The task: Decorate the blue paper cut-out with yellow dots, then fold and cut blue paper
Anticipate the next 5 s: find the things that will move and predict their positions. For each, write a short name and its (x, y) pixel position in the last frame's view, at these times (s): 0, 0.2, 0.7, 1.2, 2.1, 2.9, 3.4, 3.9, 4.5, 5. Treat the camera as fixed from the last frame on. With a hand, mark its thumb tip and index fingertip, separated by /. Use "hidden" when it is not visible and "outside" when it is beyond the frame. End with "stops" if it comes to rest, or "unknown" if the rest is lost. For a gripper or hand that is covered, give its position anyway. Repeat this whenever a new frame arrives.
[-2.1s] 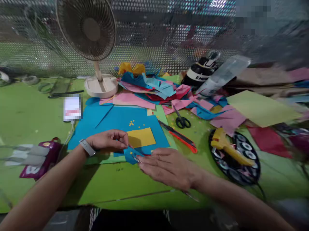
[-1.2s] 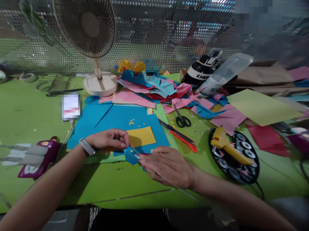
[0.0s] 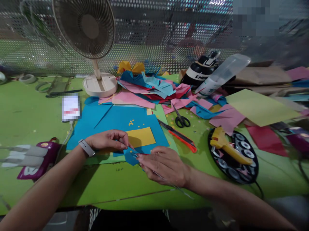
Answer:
blue paper cut-out: (133, 157) (140, 157) (138, 142) (141, 141) (139, 134) (139, 135) (139, 136) (139, 137) stops
long metal tweezers: (162, 177) (170, 160) (168, 145) (171, 141) (175, 150) stops
left hand: (127, 149)/(128, 148) (127, 147)/(127, 146) (131, 141)/(131, 137) (135, 140)/(135, 138) (130, 133)/(132, 132) (131, 135)/(133, 134) (131, 135)/(133, 134) (132, 136)/(133, 135) stops
right hand: (144, 168)/(139, 161) (149, 158)/(143, 145) (149, 142)/(145, 131) (156, 132)/(148, 119) (156, 141)/(154, 137) (155, 141)/(152, 139) (155, 141)/(152, 139) (155, 142)/(152, 140) stops

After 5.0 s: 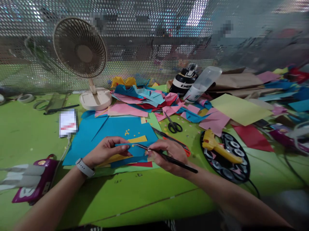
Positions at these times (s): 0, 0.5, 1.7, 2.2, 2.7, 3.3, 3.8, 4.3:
blue paper cut-out: (135, 148) (135, 152) (136, 146) (133, 134) (125, 130) (121, 134) (124, 135) (122, 136)
long metal tweezers: (167, 158) (157, 151) (160, 145) (175, 128) (153, 150) stops
yellow hot glue gun: (219, 146) (219, 146) (219, 146) (219, 146) (219, 146) (211, 142) (219, 124) (146, 149)
left hand: (129, 148)/(130, 147) (132, 155)/(133, 142) (130, 141)/(127, 145) (124, 131)/(122, 133) (114, 129)/(111, 131) (114, 132)/(113, 134) (114, 133)/(115, 134) (118, 134)/(119, 137)
right hand: (151, 152)/(148, 149) (143, 150)/(140, 146) (143, 145)/(140, 137) (169, 120)/(157, 114) (164, 140)/(150, 137) (212, 149)/(214, 145) (211, 129)/(205, 127) (141, 158)/(149, 157)

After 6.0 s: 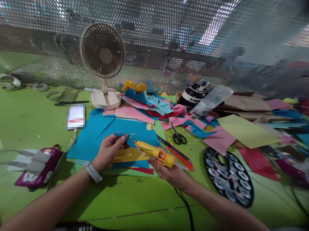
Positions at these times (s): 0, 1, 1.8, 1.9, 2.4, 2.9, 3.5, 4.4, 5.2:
blue paper cut-out: (129, 139) (130, 139) (130, 135) (130, 134) (129, 133) (127, 134) (128, 133) (125, 131) (123, 130)
long metal tweezers: (156, 157) (156, 157) (156, 157) (156, 157) (156, 157) (161, 152) (164, 149) (152, 131) (149, 130)
yellow hot glue gun: (155, 153) (155, 155) (211, 152) (217, 156) (222, 167) stops
left hand: (128, 137)/(128, 141) (129, 138)/(128, 141) (123, 131)/(122, 134) (122, 131)/(121, 133) (121, 130)/(119, 133) (121, 130)/(119, 133) (121, 130)/(119, 133) (119, 129)/(116, 131) (115, 127)/(114, 130)
right hand: (148, 159)/(155, 163) (147, 161)/(154, 163) (204, 156)/(212, 155) (211, 161)/(219, 160) (190, 159)/(180, 151) (163, 150)/(160, 151) (156, 147)/(153, 151) (144, 130)/(145, 133) (143, 129)/(141, 134)

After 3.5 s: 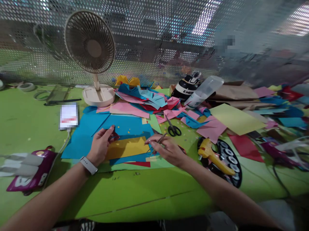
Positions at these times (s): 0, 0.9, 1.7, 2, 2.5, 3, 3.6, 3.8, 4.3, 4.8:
blue paper cut-out: (122, 130) (119, 128) (118, 127) (117, 127) (118, 127) (119, 127) (125, 133) (126, 135) stops
long metal tweezers: (158, 142) (147, 125) (144, 125) (144, 126) (144, 125) (145, 125) (153, 122) stops
left hand: (115, 127)/(113, 130) (112, 125)/(111, 128) (109, 124)/(108, 127) (110, 124)/(108, 128) (111, 125)/(109, 128) (112, 125)/(110, 128) (121, 132)/(120, 135) (123, 134)/(122, 138) stops
right hand: (151, 141)/(148, 145) (139, 125)/(140, 128) (137, 124)/(136, 130) (137, 123)/(137, 129) (138, 123)/(137, 131) (140, 120)/(139, 127) (150, 116)/(147, 124) (145, 119)/(143, 127) stops

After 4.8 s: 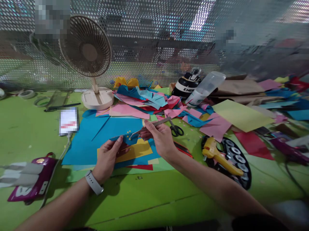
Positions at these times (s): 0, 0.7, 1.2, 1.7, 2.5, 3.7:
long metal tweezers: (151, 126) (150, 127) (151, 126) (147, 128) (149, 127) (177, 109)
left hand: (122, 139)/(123, 140) (123, 139)/(122, 142) (123, 139)/(123, 142) (126, 141)/(127, 143) (131, 146)/(127, 137) (129, 143)/(123, 133)
right hand: (145, 121)/(143, 128) (145, 122)/(143, 128) (147, 121)/(144, 127) (136, 137)/(136, 135) (134, 142)/(134, 136) (172, 107)/(163, 100)

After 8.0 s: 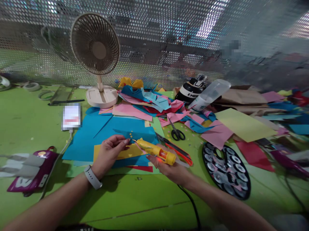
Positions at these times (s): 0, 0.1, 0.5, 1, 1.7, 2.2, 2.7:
yellow hot glue gun: (157, 151) (157, 151) (157, 151) (154, 155) (183, 154) (216, 156) (223, 161)
left hand: (129, 141)/(126, 140) (129, 141)/(126, 140) (129, 141)/(126, 140) (131, 143)/(128, 142) (126, 137)/(122, 136) (123, 132)/(119, 132) (122, 132)/(118, 131)
right hand: (148, 157)/(152, 159) (148, 156)/(152, 160) (148, 157)/(153, 160) (146, 161)/(157, 163) (181, 159)/(185, 157) (219, 162)/(218, 154) (171, 159)/(168, 160)

